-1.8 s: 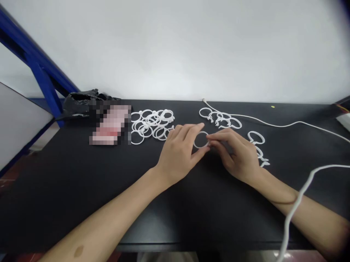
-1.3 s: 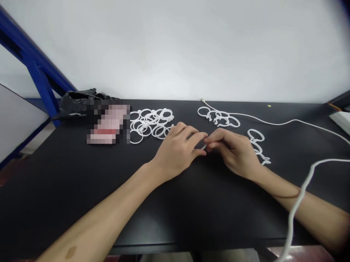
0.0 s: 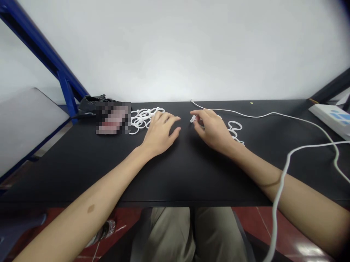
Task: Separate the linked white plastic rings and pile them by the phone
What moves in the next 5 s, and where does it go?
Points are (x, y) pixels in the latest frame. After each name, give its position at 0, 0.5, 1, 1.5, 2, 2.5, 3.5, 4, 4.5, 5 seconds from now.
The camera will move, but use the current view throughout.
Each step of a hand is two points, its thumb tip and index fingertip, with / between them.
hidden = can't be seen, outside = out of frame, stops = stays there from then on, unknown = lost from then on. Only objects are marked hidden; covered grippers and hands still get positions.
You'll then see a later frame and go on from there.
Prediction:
white plastic ring: (194, 119) (183, 131) (182, 132) (165, 118) hidden hidden hidden hidden hidden hidden
white plastic ring: hidden hidden hidden (194, 125) (183, 126) (178, 133) (174, 124) hidden hidden hidden
white plastic ring: hidden hidden hidden hidden hidden hidden hidden (202, 119) (180, 130) (176, 136)
left hand: (178, 127)/(180, 120) (186, 135)/(185, 129) (186, 137)/(187, 126) (168, 121)/(169, 109) (176, 127)/(180, 117) (183, 140)/(183, 131) (178, 128)/(178, 118) (163, 120)/(154, 111) (185, 139)/(186, 121) (184, 139)/(180, 137)
right hand: (196, 121)/(191, 114) (186, 128)/(183, 125) (185, 127)/(190, 131) (197, 113)/(197, 112) (190, 131)/(188, 130) (187, 131)/(181, 130) (192, 122)/(189, 115) (203, 124)/(205, 121) (188, 132)/(183, 133) (185, 134)/(181, 132)

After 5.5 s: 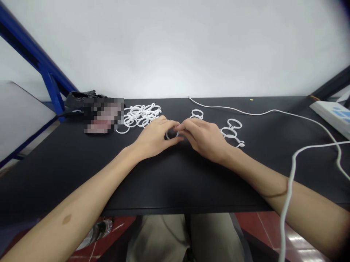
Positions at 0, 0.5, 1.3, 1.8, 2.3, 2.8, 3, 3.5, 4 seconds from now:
white plastic ring: (172, 134) (173, 132) (158, 123) hidden hidden hidden hidden hidden hidden
white plastic ring: (195, 118) (195, 118) (187, 123) (175, 126) (177, 125) (179, 125) (177, 125) (172, 124) (171, 123)
white plastic ring: (197, 113) (197, 113) (188, 116) (181, 128) (187, 123) (188, 125) (186, 126) (185, 123) (191, 117)
left hand: (182, 138)/(179, 131) (182, 134)/(180, 128) (171, 122)/(170, 111) (176, 131)/(178, 124) (175, 127)/(175, 127) (177, 125)/(176, 127) (176, 126)/(175, 128) (175, 124)/(174, 126) (172, 123)/(171, 125)
right hand: (183, 131)/(179, 132) (184, 127)/(179, 131) (195, 125)/(193, 124) (187, 128)/(180, 122) (197, 126)/(193, 121) (197, 127)/(193, 123) (195, 128)/(194, 125) (195, 124)/(194, 122) (201, 120)/(201, 121)

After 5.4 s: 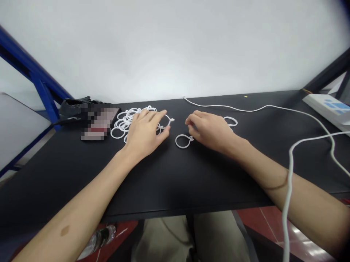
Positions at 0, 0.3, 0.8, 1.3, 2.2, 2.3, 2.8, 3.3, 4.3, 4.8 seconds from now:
white plastic ring: (183, 141) (183, 141) (172, 132) (173, 133) hidden hidden hidden hidden hidden hidden
white plastic ring: (226, 130) (226, 130) (226, 130) (226, 130) (203, 127) (201, 127) (186, 125) (175, 128) (171, 129) (156, 119)
white plastic ring: (230, 121) (230, 121) (230, 121) (230, 121) (230, 121) (230, 121) (230, 121) (230, 121) (230, 121) (220, 117)
left hand: (167, 125)/(167, 113) (152, 119)/(150, 106) (177, 137)/(176, 124) (177, 137)/(178, 125) (158, 121)/(155, 108) (162, 123)/(161, 111) (176, 134)/(177, 120) (177, 133)/(178, 114) (180, 133)/(174, 125) (162, 121)/(158, 108)
right hand: (191, 125)/(188, 124) (193, 141)/(189, 136) (183, 133)/(181, 129) (181, 132)/(177, 130) (199, 123)/(206, 117) (196, 125)/(200, 120) (188, 130)/(174, 117) (183, 132)/(171, 119) (181, 126)/(179, 126) (198, 115)/(204, 111)

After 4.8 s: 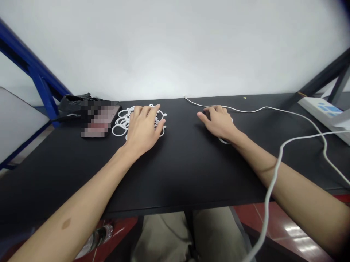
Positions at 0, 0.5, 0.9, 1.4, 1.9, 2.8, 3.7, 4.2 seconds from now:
white plastic ring: (220, 116) (212, 113) (185, 122) (176, 131) (179, 130) hidden hidden hidden
white plastic ring: (225, 139) (225, 139) hidden hidden hidden (190, 127) (176, 132) (179, 134)
left hand: (163, 119)/(160, 107) (153, 117)/(149, 107) (167, 124)/(166, 107) (180, 136)/(181, 125) (182, 136)/(184, 123) (166, 122)/(165, 110) (181, 138)/(182, 124) (183, 141)/(182, 131)
right hand: (198, 114)/(204, 111) (204, 114)/(208, 116) (194, 124)/(190, 125) (182, 132)/(178, 128) (182, 126)/(188, 129) (199, 109)/(195, 113) (183, 130)/(182, 128) (181, 131)/(181, 130)

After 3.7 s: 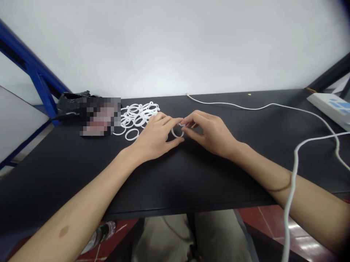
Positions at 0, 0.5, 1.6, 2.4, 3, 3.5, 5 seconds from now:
pile of white plastic rings: (137, 118) (137, 118) (142, 120) (144, 119) (144, 110) (145, 108) (145, 103)
left hand: (182, 137)/(183, 122) (185, 140)/(183, 130) (154, 113)/(145, 100) (162, 119)/(151, 107) (165, 117)/(153, 103) (169, 123)/(162, 106) (183, 131)/(180, 122)
right hand: (184, 129)/(183, 127) (182, 129)/(183, 129) (181, 130)/(180, 125) (192, 122)/(193, 118) (194, 119)/(195, 112) (195, 119)/(194, 113) (184, 129)/(184, 129)

